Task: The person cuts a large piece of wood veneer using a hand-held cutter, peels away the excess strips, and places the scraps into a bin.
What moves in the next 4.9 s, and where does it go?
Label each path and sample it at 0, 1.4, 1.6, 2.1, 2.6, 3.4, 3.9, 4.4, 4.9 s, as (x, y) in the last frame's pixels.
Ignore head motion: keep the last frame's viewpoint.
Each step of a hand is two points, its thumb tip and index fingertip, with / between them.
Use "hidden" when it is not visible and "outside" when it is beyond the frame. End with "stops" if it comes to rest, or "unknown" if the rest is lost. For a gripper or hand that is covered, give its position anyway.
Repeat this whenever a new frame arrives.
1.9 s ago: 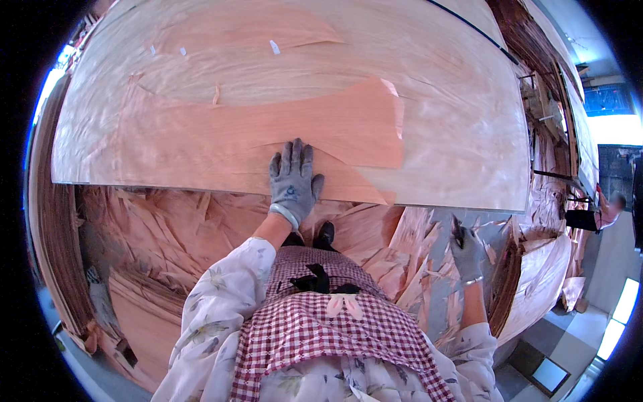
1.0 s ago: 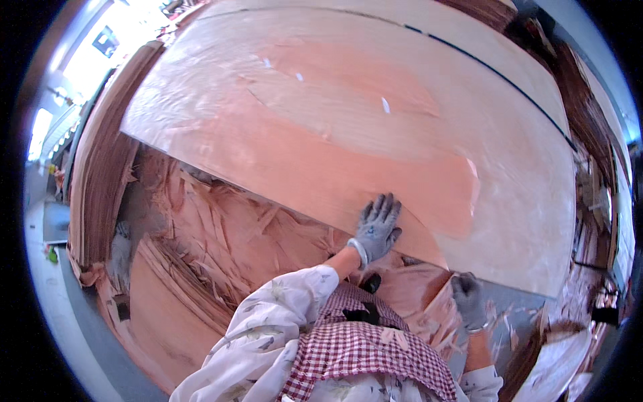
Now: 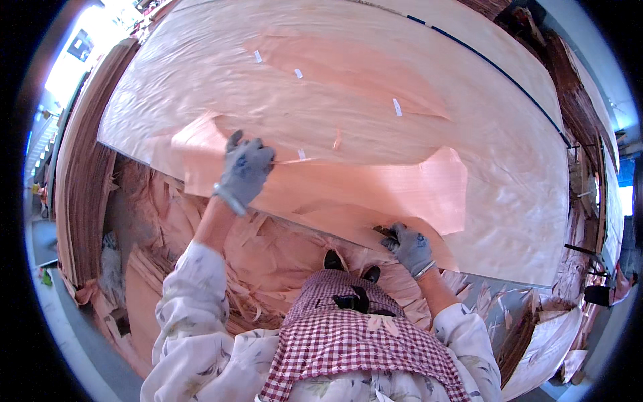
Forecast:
long salmon-colored veneer piece: (321, 186) (568, 285) (578, 291) (562, 320) (541, 316) (541, 316) hidden hidden hidden
black hand-held cutter: (386, 232) (530, 323) (544, 325) hidden hidden (553, 256) (565, 205) (555, 162) (561, 158)
left hand: (266, 164)/(268, 159) (545, 316)/(554, 300) (559, 324)/(565, 313) (553, 268)/(558, 258) (546, 230)/(547, 214) (535, 237)/(538, 215) (543, 241)/(546, 221) (573, 227)/(571, 218) (575, 209)/(573, 201)
right hand: (385, 240)/(394, 234) (523, 337)/(540, 299) (537, 335)/(549, 311) (533, 364)/(535, 362) (524, 332)/(525, 329) (553, 259)/(552, 260) (562, 209)/(560, 211) (551, 163)/(550, 162) (560, 161)/(558, 163)

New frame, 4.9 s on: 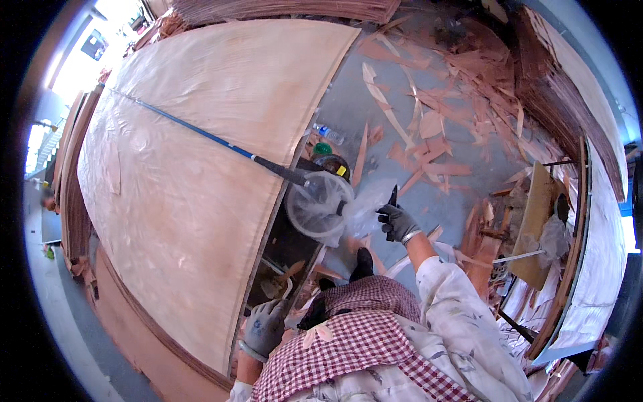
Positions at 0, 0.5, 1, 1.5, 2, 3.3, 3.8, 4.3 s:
black hand-held cutter: (393, 198) (367, 218) (354, 212) (363, 208) (326, 183) (476, 100) (302, 267) (295, 280)
white tape strip: hidden hidden hidden hidden (320, 206) (377, 227) (298, 284) (304, 250)
left hand: (282, 318)/(286, 301) (345, 222)/(345, 222) (335, 220)/(339, 220) (336, 216)/(338, 216) (332, 221)/(303, 189) (370, 280)/(367, 275) (288, 308)/(288, 304) (285, 286)/(275, 276)
right hand: (382, 205)/(380, 208) (357, 230)/(352, 231) (354, 231)/(349, 214) (364, 223)/(363, 218) (319, 216)/(318, 207) (477, 113)/(467, 100) (311, 272)/(300, 270) (303, 283)/(290, 276)

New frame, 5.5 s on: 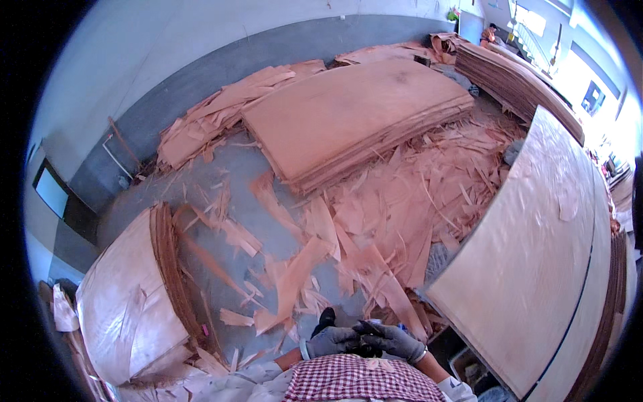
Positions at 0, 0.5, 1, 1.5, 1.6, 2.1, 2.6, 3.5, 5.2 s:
black hand-held cutter: (371, 329) (414, 254) (425, 171) (455, 143) (464, 145) (514, 190) (510, 198) (511, 179) (526, 163)
white tape strip: (387, 330) (323, 233) (427, 169) (445, 138) (454, 137) (505, 187) (506, 190) (506, 176) (522, 159)
left hand: (345, 346)/(355, 337) (256, 215)/(254, 207) (347, 172)/(345, 172) (439, 133)/(437, 132) (451, 133)/(449, 132) (487, 152)/(491, 153) (498, 179)/(508, 180) (501, 177)/(510, 182) (517, 151)/(525, 153)
right hand: (369, 338)/(361, 328) (410, 265)/(408, 260) (424, 175)/(420, 165) (451, 141)/(449, 140) (460, 142)/(460, 142) (508, 187)/(508, 190) (507, 193)/(505, 198) (508, 173)/(507, 178) (523, 158)/(522, 163)

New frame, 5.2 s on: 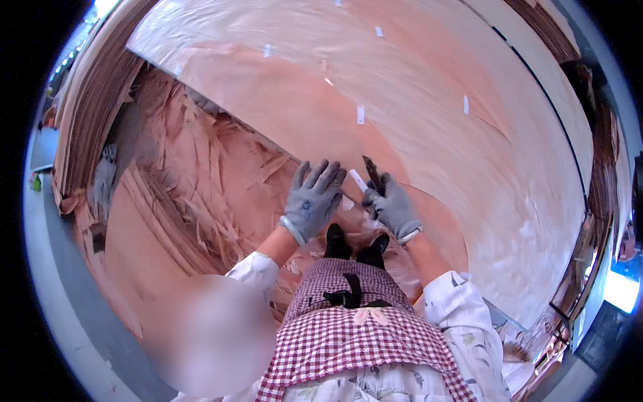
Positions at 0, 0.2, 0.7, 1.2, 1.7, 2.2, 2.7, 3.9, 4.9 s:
black hand-held cutter: (374, 176) (373, 176) (426, 180) (397, 217) (462, 236) (462, 259) (521, 169) (512, 152) (496, 83)
white tape strip: (362, 186) (366, 193) (406, 223) (389, 213) (423, 235) (452, 254) (498, 214) (491, 201) (487, 143)
left hand: (338, 198)/(344, 173) (350, 204)/(360, 180) (361, 203)/(371, 179) (386, 200)/(407, 184) (438, 247)/(457, 237) (438, 249)/(455, 239) (462, 142)/(472, 126) (487, 146)/(501, 140) (477, 87)/(486, 78)
right hand: (368, 189)/(372, 187) (367, 190)/(374, 192) (416, 190)/(416, 190) (400, 223)/(401, 226) (451, 242)/(453, 246) (456, 268)/(455, 265) (516, 172)/(511, 171) (505, 153)/(503, 157) (489, 86)/(490, 92)

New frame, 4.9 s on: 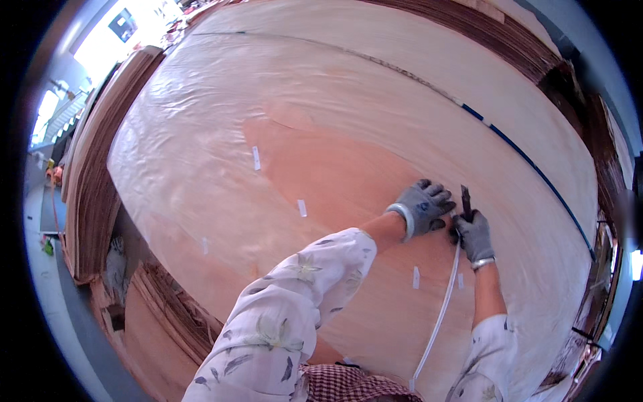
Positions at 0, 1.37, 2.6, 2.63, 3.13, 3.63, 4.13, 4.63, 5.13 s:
black hand-held cutter: (466, 204) (372, 160) (274, 93) (274, 94) (283, 84) (257, 104) (264, 107) (283, 104) (330, 83)
white tape strip: (447, 296) (406, 232) (329, 120) (330, 121) (334, 119) (306, 132) (308, 133) (316, 142) (346, 133)
left hand: (440, 223)/(452, 203) (370, 160)/(376, 141) (284, 122)/(272, 111) (285, 123)/(272, 110) (283, 123)/(279, 105) (237, 142)/(231, 125) (267, 139)/(255, 120) (273, 135)/(265, 114) (276, 137)/(274, 120)
right hand: (457, 214)/(458, 219) (369, 173)/(368, 171) (284, 101)/(282, 101) (284, 101)/(282, 101) (291, 99)/(296, 100) (265, 117)/(266, 118) (273, 116)/(278, 115) (283, 120)/(286, 121) (318, 101)/(322, 105)

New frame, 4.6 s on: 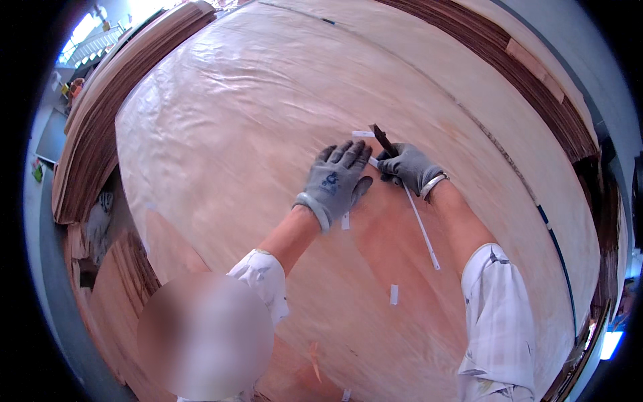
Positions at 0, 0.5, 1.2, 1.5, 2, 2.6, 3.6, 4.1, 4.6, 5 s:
black hand-held cutter: (385, 143) (456, 149) (415, 169) (415, 167) (429, 168) (477, 230) outside outside outside outside
white tape strip: (415, 209) (454, 215) (449, 226) (449, 223) (451, 222) (461, 257) outside outside outside outside
left hand: (366, 181)/(363, 150) (366, 184)/(367, 159) (394, 215)/(402, 188) (415, 230)/(411, 196) (435, 221)/(427, 195) (437, 223)/(430, 192) outside/(328, 399) (331, 401)/(340, 387) outside outside
right hand: (379, 164)/(380, 165) (438, 166)/(434, 167) (423, 192)/(424, 190) (423, 193)/(426, 183) (435, 188)/(437, 183) (471, 257)/(469, 252) outside outside outside outside

